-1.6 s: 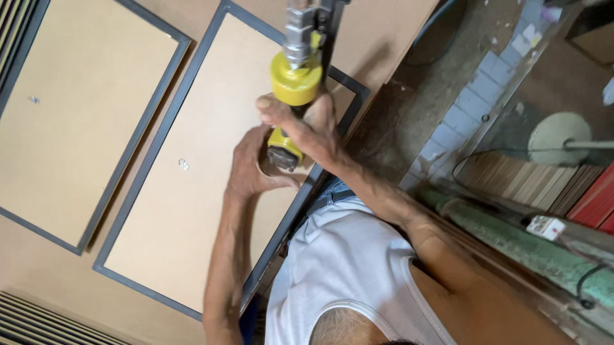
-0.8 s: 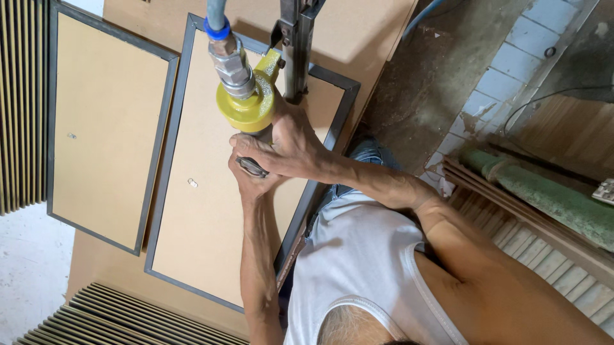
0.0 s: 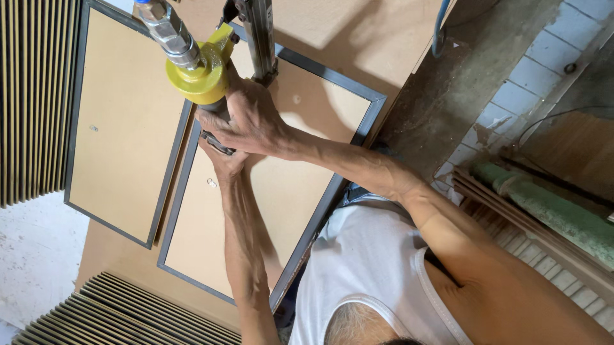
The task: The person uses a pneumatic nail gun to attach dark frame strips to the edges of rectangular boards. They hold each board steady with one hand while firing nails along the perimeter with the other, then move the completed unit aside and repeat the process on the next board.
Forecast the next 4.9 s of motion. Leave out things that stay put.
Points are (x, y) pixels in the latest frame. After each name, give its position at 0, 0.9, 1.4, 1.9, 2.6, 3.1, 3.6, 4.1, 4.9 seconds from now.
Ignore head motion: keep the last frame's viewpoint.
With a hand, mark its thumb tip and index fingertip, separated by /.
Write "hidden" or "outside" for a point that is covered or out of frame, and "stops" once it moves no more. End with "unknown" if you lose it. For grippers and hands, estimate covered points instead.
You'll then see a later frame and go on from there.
yellow pneumatic nail gun: (221, 91) (329, 78) (316, 29) (264, 51) (212, 156) (212, 159) (175, 193) (147, 233) (198, 259)
left hand: (254, 137)/(218, 102) (218, 178)/(187, 172) (207, 175)/(193, 172) (209, 171)/(199, 169) (197, 179)/(199, 174) (199, 172)/(202, 168) (260, 266)/(229, 268) (263, 277)/(245, 276) (261, 271)/(244, 272)
right hand: (202, 114)/(217, 56) (327, 69)/(327, 56) (320, 28)/(321, 11) (266, 46)/(253, 30) (225, 164)/(211, 153) (226, 165)/(212, 159) (190, 194)/(180, 193) (161, 233)/(155, 231) (221, 261)/(206, 262)

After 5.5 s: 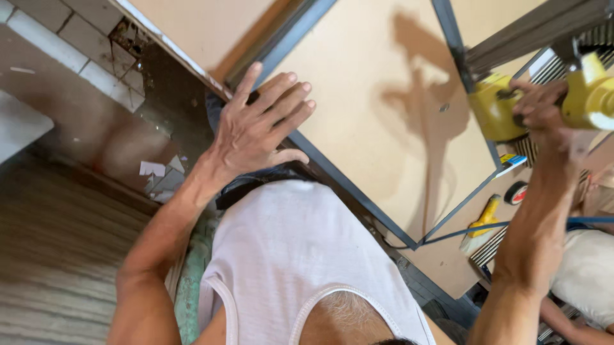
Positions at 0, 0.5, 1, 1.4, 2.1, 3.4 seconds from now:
yellow pneumatic nail gun: (537, 91) (501, 116) (434, 186) (438, 189) (446, 219) (464, 250)
dark-edged picture frame with tan backing board: (384, 105) (384, 105) (384, 105) (384, 105) (384, 105) (391, 132)
left hand: (306, 159)/(309, 104) (300, 154)/(313, 99) (309, 161)/(313, 106) (309, 165)/(315, 110) (311, 175)/(321, 128) (348, 182)/(354, 166)
right hand: (532, 111)/(541, 117) (493, 136)/(498, 137) (465, 232)/(458, 211) (470, 233)/(462, 208) (469, 255)/(460, 239) (460, 266)/(458, 268)

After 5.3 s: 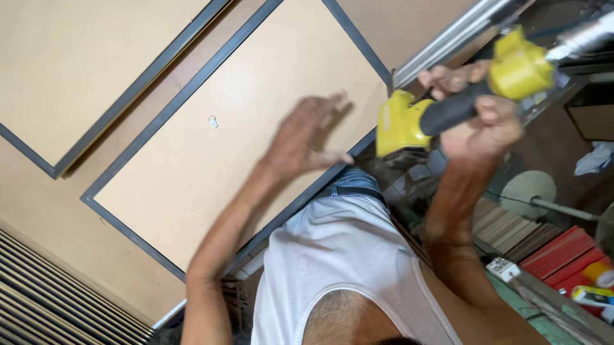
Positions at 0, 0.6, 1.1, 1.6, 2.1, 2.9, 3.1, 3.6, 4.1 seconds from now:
yellow pneumatic nail gun: (451, 96) (306, 85) (305, 88) (307, 87) (253, 31) (266, 33) (285, 47) (398, 43) (354, 9)
left hand: (340, 165)/(328, 96) (300, 142)/(282, 103) (299, 139)/(279, 102) (300, 141)/(280, 108) (269, 96)/(247, 56) (268, 94)/(250, 65) (291, 114)/(268, 78) (181, 129)/(153, 114) (186, 118)/(166, 116)
right hand: (478, 103)/(475, 81) (295, 100)/(318, 70) (293, 101)/(310, 76) (295, 102)/(312, 76) (230, 50)/(258, 18) (245, 46)/(274, 1) (264, 58)/(285, 22) (404, 38)/(414, 34) outside

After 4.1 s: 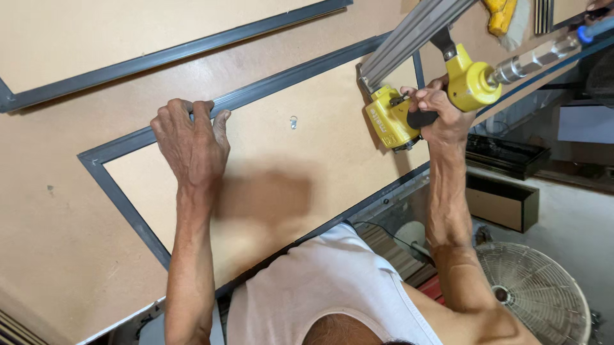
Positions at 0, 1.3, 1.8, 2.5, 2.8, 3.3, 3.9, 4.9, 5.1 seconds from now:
yellow pneumatic nail gun: (422, 96) (327, 124) (302, 114) (48, 255) (162, 236) (201, 231) outside (352, 176) (350, 180)
left hand: (228, 114)/(210, 105) (229, 105)/(227, 94) (192, 165)/(142, 143) (205, 253)/(168, 241) (206, 250)/(167, 239) (210, 241)/(169, 234) (286, 237)/(237, 221) (289, 233)/(237, 222) (291, 234)/(237, 221)
right hand: (433, 91)/(435, 91) (336, 136)/(343, 114) (316, 135)/(322, 121) (29, 281)/(92, 245) (178, 276)/(226, 252) (229, 252)/(237, 247) outside (371, 177)/(382, 180) (372, 187)/(380, 184)

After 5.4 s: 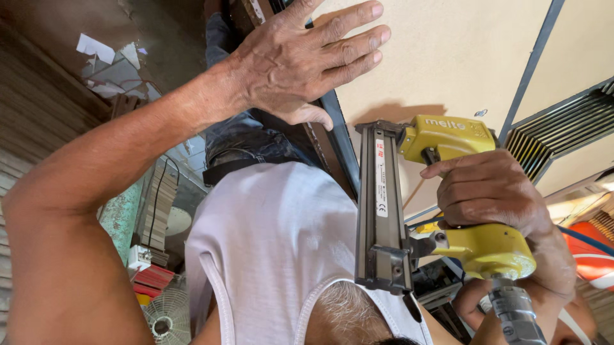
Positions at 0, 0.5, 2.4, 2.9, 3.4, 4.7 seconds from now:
yellow pneumatic nail gun: (446, 192) (434, 259) (378, 219) (381, 228) (374, 229) (381, 235)
dark-edged picture frame with tan backing board: (432, 67) (432, 67) hidden hidden (591, 67) outside
left hand: (315, 121)/(365, 55) (348, 187)/(385, 157) unknown
right hand: (448, 234)/(460, 232) (431, 286)/(440, 278) (371, 221)/(373, 224) (380, 226)/(382, 230) (381, 229)/(382, 231) (384, 236)/(386, 238)

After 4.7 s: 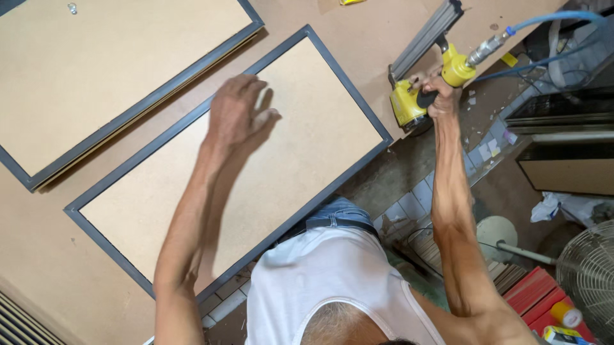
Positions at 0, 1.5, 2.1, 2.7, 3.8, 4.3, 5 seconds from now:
yellow pneumatic nail gun: (429, 81) (322, 130) (275, 83) (287, 87) (341, 80) (337, 72) (234, 130)
left hand: (274, 113)/(264, 88) (306, 165)/(294, 151) (275, 132)/(261, 101) (282, 140)/(268, 112) (195, 148)/(178, 153) (195, 142)/(186, 155) (181, 142)/(174, 143)
right hand: (429, 78)/(435, 70) (318, 142)/(330, 122) (262, 92)/(282, 80) (271, 102)/(286, 78) (344, 80)/(349, 73) (340, 67)/(347, 61) (243, 142)/(241, 122)

